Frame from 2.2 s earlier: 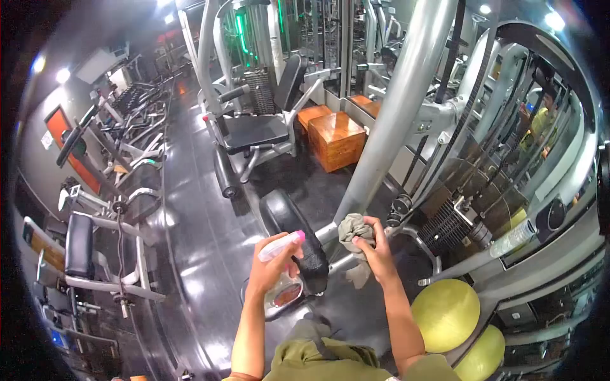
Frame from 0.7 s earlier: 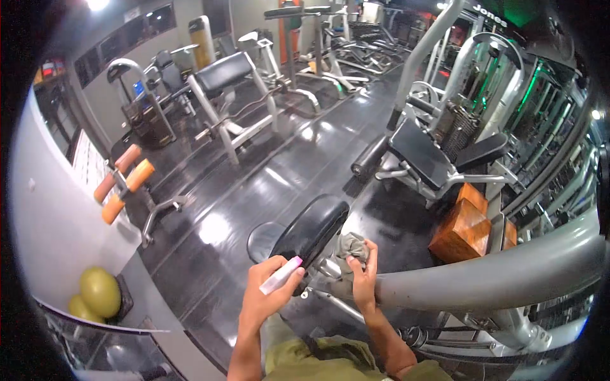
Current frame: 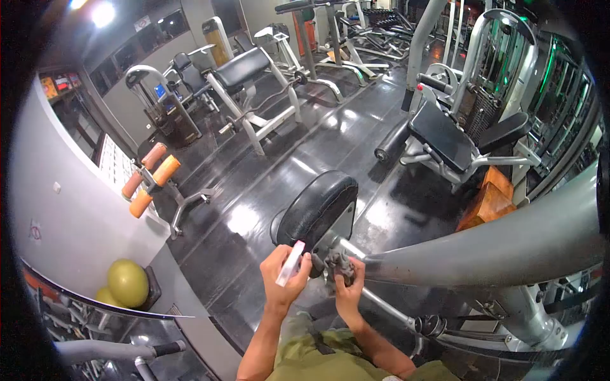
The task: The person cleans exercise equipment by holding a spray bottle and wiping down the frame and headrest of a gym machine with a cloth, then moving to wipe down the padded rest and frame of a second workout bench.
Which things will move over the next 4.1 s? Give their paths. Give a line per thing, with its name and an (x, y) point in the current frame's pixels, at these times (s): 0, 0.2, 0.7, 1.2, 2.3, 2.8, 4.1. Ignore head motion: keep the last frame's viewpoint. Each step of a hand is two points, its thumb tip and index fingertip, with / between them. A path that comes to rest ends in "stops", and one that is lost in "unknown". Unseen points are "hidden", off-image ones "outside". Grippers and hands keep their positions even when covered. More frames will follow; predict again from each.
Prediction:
clear spray bottle with pink nozzle: (291, 264) (284, 256) (283, 251) (290, 251) (283, 249) (283, 249) (278, 256)
grey-green cleaning cloth: (338, 266) (326, 245) (334, 228) (347, 224) (358, 189) (356, 203) (323, 229)
left hand: (305, 253)/(297, 259) (298, 240)/(297, 245) (296, 236)/(297, 241) (307, 242)/(298, 247) (291, 236)/(294, 244) (291, 234)/(295, 243) (284, 237)/(290, 248)
right hand: (335, 273)/(347, 259) (323, 253)/(327, 239) (329, 232)/(336, 222) (341, 228)/(350, 217) (354, 196)/(358, 183) (351, 209)/(356, 197) (315, 240)/(320, 223)

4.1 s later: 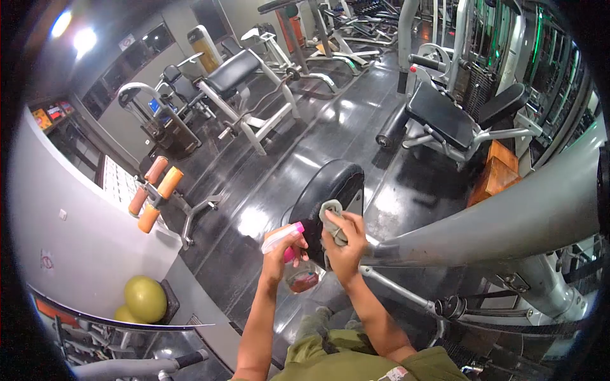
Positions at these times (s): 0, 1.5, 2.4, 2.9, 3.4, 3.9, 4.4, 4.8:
clear spray bottle with pink nozzle: (291, 252) (313, 277) (318, 269) (320, 267) (317, 269) (313, 268) (310, 270) (296, 283)
grey-green cleaning cloth: (333, 219) (345, 266) (353, 227) (362, 212) (368, 200) (366, 207) (345, 243) (328, 261)
left hand: (295, 232)/(301, 243) (326, 267)/(317, 271) (333, 264)/(328, 264) (334, 264)/(333, 262) (330, 267)/(329, 265) (324, 270)/(325, 270) (321, 271)/(322, 273) (306, 283)/(307, 285)
right hand: (326, 231)/(329, 213) (340, 270)/(345, 258) (348, 228)/(354, 215) (357, 213)/(363, 200) (364, 199)/(370, 191) (362, 206)/(368, 197) (339, 242)/(345, 235) (322, 267)/(328, 258)

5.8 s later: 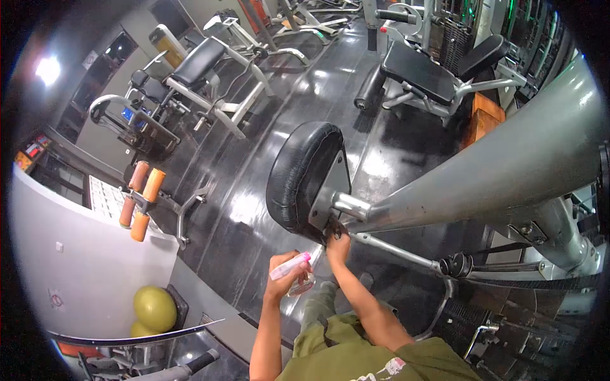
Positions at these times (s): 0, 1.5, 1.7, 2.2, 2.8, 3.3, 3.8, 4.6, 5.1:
clear spray bottle with pink nozzle: (294, 271) (292, 272) (293, 273) (294, 272) (289, 272) (300, 269) (302, 271) (329, 225) (325, 217)
grey-green cleaning cloth: (334, 229) (333, 235) (334, 225) (330, 238) (333, 235) (335, 240) (334, 229) (350, 221) (342, 190)
left hand: (306, 263)/(309, 265) (300, 264)/(302, 267) (299, 266)/(302, 268) (301, 265)/(305, 267) (296, 265)/(298, 268) (309, 261)/(310, 264) (311, 263)/(313, 265) (337, 213)/(329, 219) (335, 205)/(325, 213)
right hand: (329, 228)/(334, 220) (331, 234)/(335, 223) (329, 226)/(333, 211) (325, 242)/(329, 230) (332, 233)/(337, 223) (337, 235)/(338, 233) (331, 227)/(336, 218) (347, 232)/(354, 216) (340, 200)/(346, 178)

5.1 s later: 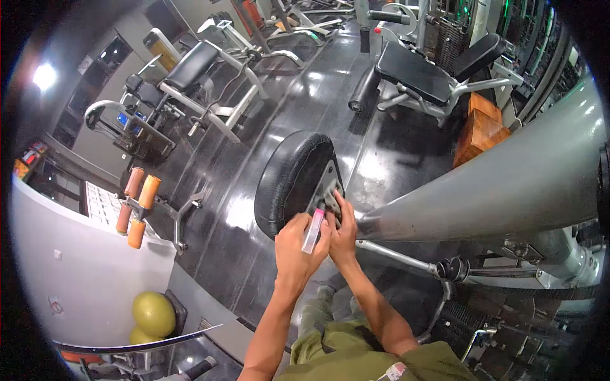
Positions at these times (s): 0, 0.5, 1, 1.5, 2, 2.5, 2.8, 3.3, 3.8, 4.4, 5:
clear spray bottle with pink nozzle: (314, 232) (313, 235) (312, 234) (312, 236) (311, 240) (310, 240) (311, 259) (321, 257) (308, 273) (297, 277) (303, 272)
grey-green cleaning cloth: (332, 203) (336, 174) (339, 166) (332, 182) (337, 176) (335, 181) (335, 192) (341, 243) (327, 221) (352, 244) (320, 223)
left hand: (323, 221)/(313, 229) (322, 225)/(315, 228) (323, 224)/(316, 227) (323, 226)/(316, 228) (321, 230)/(315, 232) (321, 230)/(314, 233) (321, 249)/(317, 252) (330, 239)/(330, 245) (315, 254)/(316, 258) (302, 260)/(305, 266) (311, 256)/(313, 262)
right hand: (330, 212)/(336, 190) (335, 173)/(338, 153) (338, 170)/(342, 154) (333, 187)/(338, 175) (341, 177)/(342, 169) (334, 186)/(338, 176) (334, 196)/(338, 184) (351, 260)/(349, 236) (335, 225)/(332, 215) (338, 208)/(341, 206) (328, 237)/(320, 231)

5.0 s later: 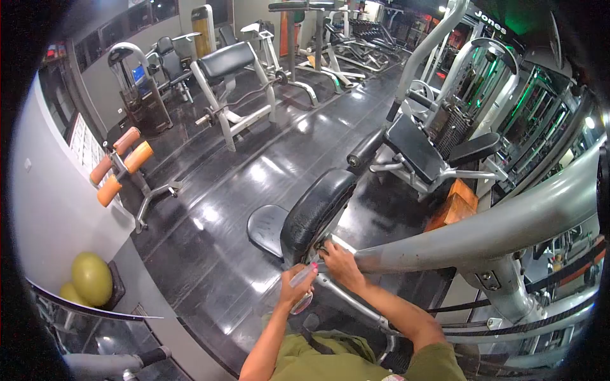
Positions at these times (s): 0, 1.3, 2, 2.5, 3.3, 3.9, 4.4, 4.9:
clear spray bottle with pink nozzle: (302, 284) (299, 289) (301, 283) (303, 282) (326, 291) (346, 291) (364, 291) (370, 289)
grey-green cleaning cloth: (324, 247) hidden (363, 260) (365, 265) (358, 286) (373, 288) (387, 284) (395, 292)
left hand: (315, 270)/(313, 277) (314, 276)/(311, 282) (318, 275)/(316, 278) (320, 275)/(318, 278) (344, 284)/(339, 289) (364, 282)/(357, 289) (379, 279)/(375, 284) (388, 280)/(380, 285)
right hand: (328, 260)/(322, 253) (345, 251)/(345, 249) (360, 274)/(358, 258) (364, 280)/(364, 267) (356, 289)/(362, 277) (371, 286)/(380, 281) (390, 281)/(396, 277) (389, 294)/(399, 285)

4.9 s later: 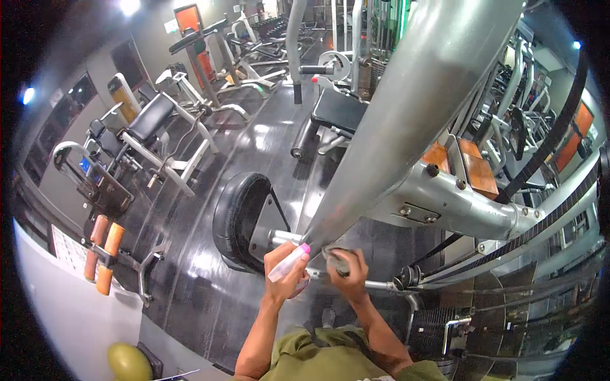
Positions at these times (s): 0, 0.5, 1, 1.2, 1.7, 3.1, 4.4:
clear spray bottle with pink nozzle: (291, 268) (281, 266) (272, 259) (270, 257) (271, 257) (316, 264) (345, 262)
grey-green cleaning cloth: (335, 261) (319, 252) (308, 235) (317, 211) (335, 217) (374, 229) (430, 218)
left hand: (303, 254)/(302, 261) (292, 253)/(292, 259) (282, 243)/(285, 250) (279, 242)/(282, 247) (284, 244)/(286, 249) (333, 247)/(333, 257) (365, 243)/(362, 255)
right hand: (331, 265)/(335, 253) (320, 261)/(318, 242) (314, 252)/(309, 232) (319, 231)/(319, 202) (344, 232)/(342, 212) (377, 239)/(381, 215) (424, 226)/(440, 198)

